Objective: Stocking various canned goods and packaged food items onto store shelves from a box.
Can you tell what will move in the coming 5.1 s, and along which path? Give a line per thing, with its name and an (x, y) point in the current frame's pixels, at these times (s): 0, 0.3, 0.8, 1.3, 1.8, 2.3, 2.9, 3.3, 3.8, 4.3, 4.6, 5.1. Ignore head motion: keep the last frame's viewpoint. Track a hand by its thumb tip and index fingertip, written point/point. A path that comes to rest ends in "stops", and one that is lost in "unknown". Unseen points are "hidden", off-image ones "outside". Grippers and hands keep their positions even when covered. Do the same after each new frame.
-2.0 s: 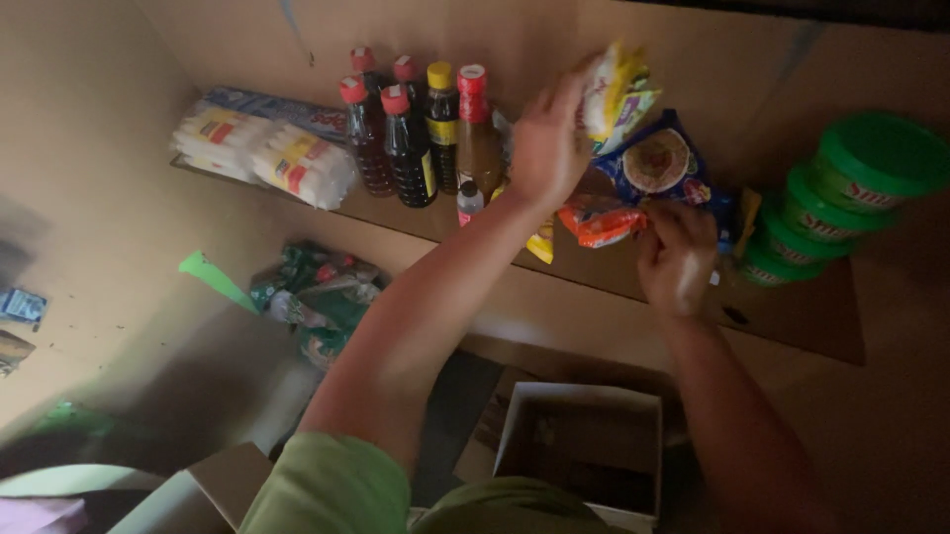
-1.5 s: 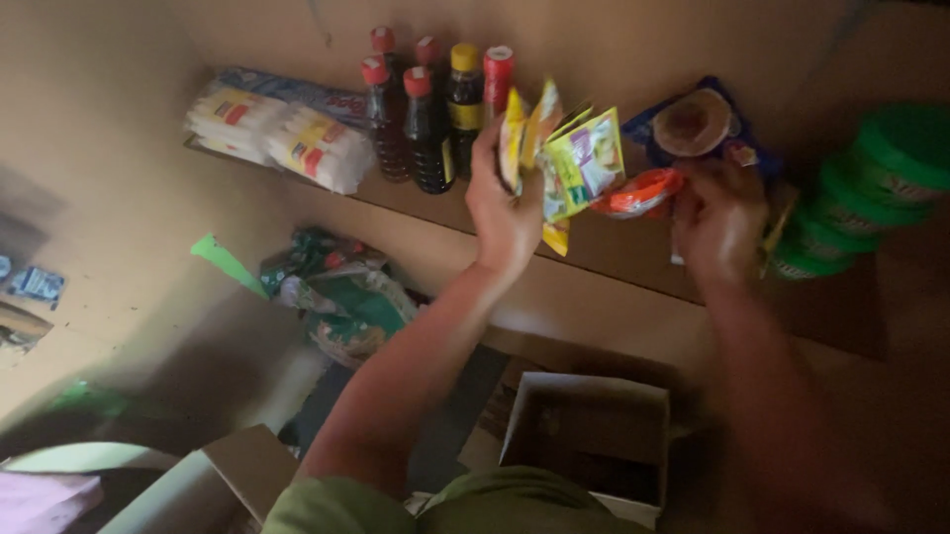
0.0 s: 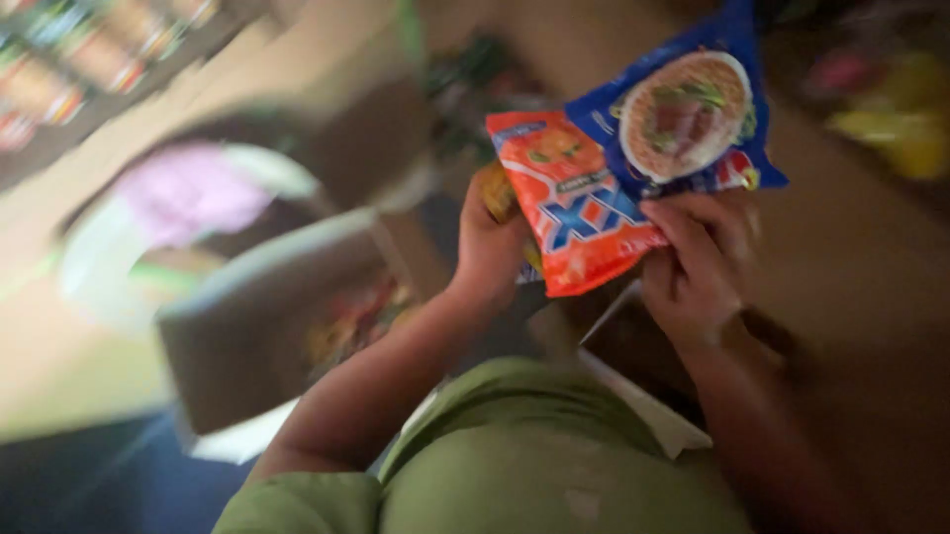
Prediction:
bunch of yellow-green seasoning sachets: (502, 200) (319, 304) (329, 360) hidden hidden hidden hidden hidden hidden hidden hidden hidden
orange and blue food packets: (631, 156) (366, 258) (337, 315) (349, 300) (349, 300) hidden hidden hidden hidden hidden hidden hidden
left hand: (541, 206)/(518, 164) (357, 289)/(329, 268) (324, 356)/(303, 355) (342, 320)/(340, 311) (438, 252)/(438, 246) (786, 253)/(800, 228) (908, 260)/outside (930, 226)/outside outside (949, 218)/outside outside outside
right hand: (669, 242)/(652, 205) (415, 300)/(400, 279) (364, 329)/(352, 321) (354, 324)/(342, 318) (442, 270)/(439, 263) (781, 301)/(788, 281) outside outside outside outside outside outside

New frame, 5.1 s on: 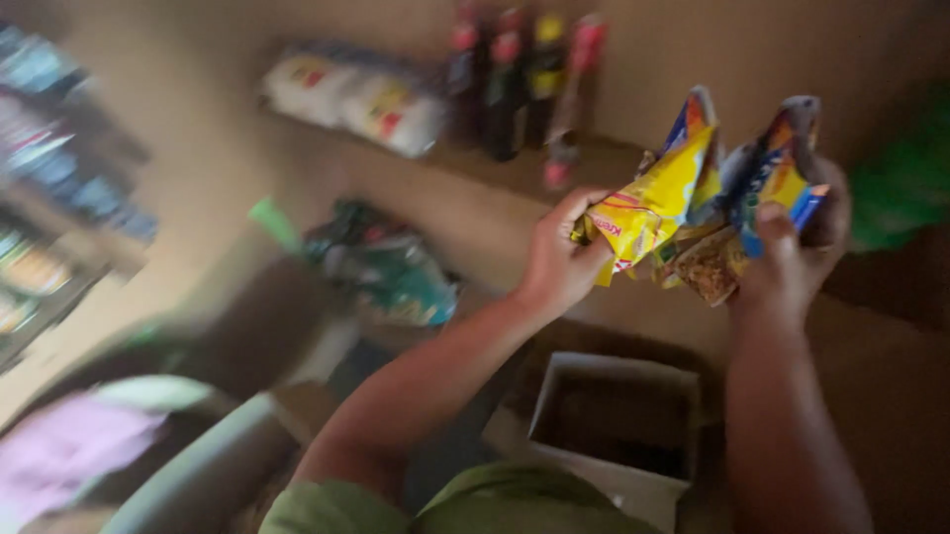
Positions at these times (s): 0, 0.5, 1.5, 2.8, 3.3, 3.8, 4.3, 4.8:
bunch of yellow seasoning packets: (650, 205) (376, 303) (242, 503) hidden hidden hidden hidden hidden
bunch of blue Nestea sachets: (772, 193) (398, 303) (247, 479) hidden hidden hidden hidden (310, 470)
single Nestea lemon sachet: (715, 244) (715, 244) (715, 244) (715, 244) (715, 244) (681, 257) (640, 253) (424, 372)
small clear bottle with red label: (560, 163) (560, 163) (560, 163) (560, 163) (560, 163) (560, 163) (586, 241) hidden
left hand: (617, 230)/(615, 200) (299, 380)/(272, 348) (216, 531)/(210, 517) (719, 347)/(733, 308) (715, 292)/(738, 269) (624, 194)/(600, 157) (590, 263)/(574, 242) (349, 388)/(409, 376)
right hand: (763, 209)/(814, 165) (396, 341)/(405, 275) (259, 487)/(259, 458) (738, 342)/(741, 327) (751, 319)/(772, 265) (696, 272)/(697, 272) (668, 259)/(665, 246) (433, 367)/(425, 360)

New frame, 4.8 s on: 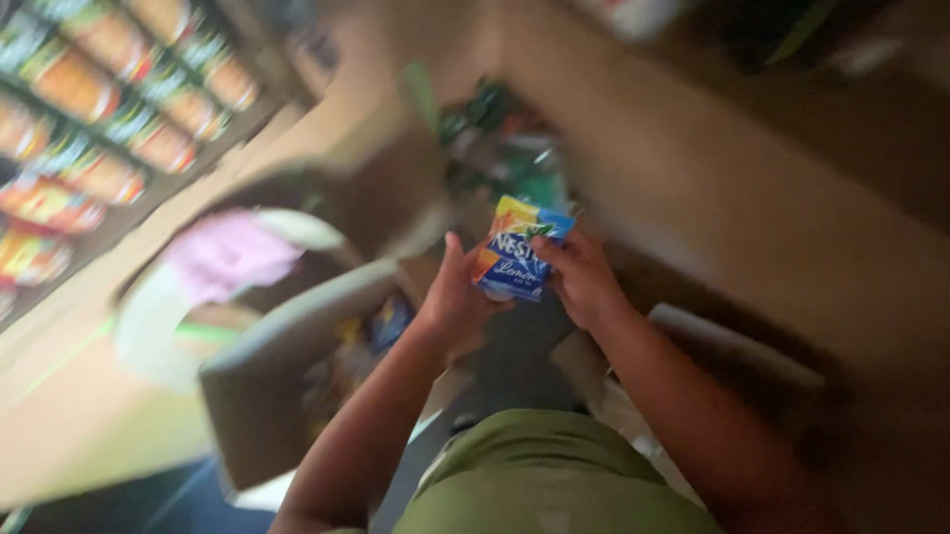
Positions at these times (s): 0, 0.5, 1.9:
single Nestea lemon sachet: (520, 249) (396, 358) hidden
left hand: (450, 235)/(508, 245) (392, 359)/(396, 348) (536, 308)/(546, 303)
right hand: (539, 240)/(530, 232) (398, 350)/(397, 329) (547, 304)/(542, 309)

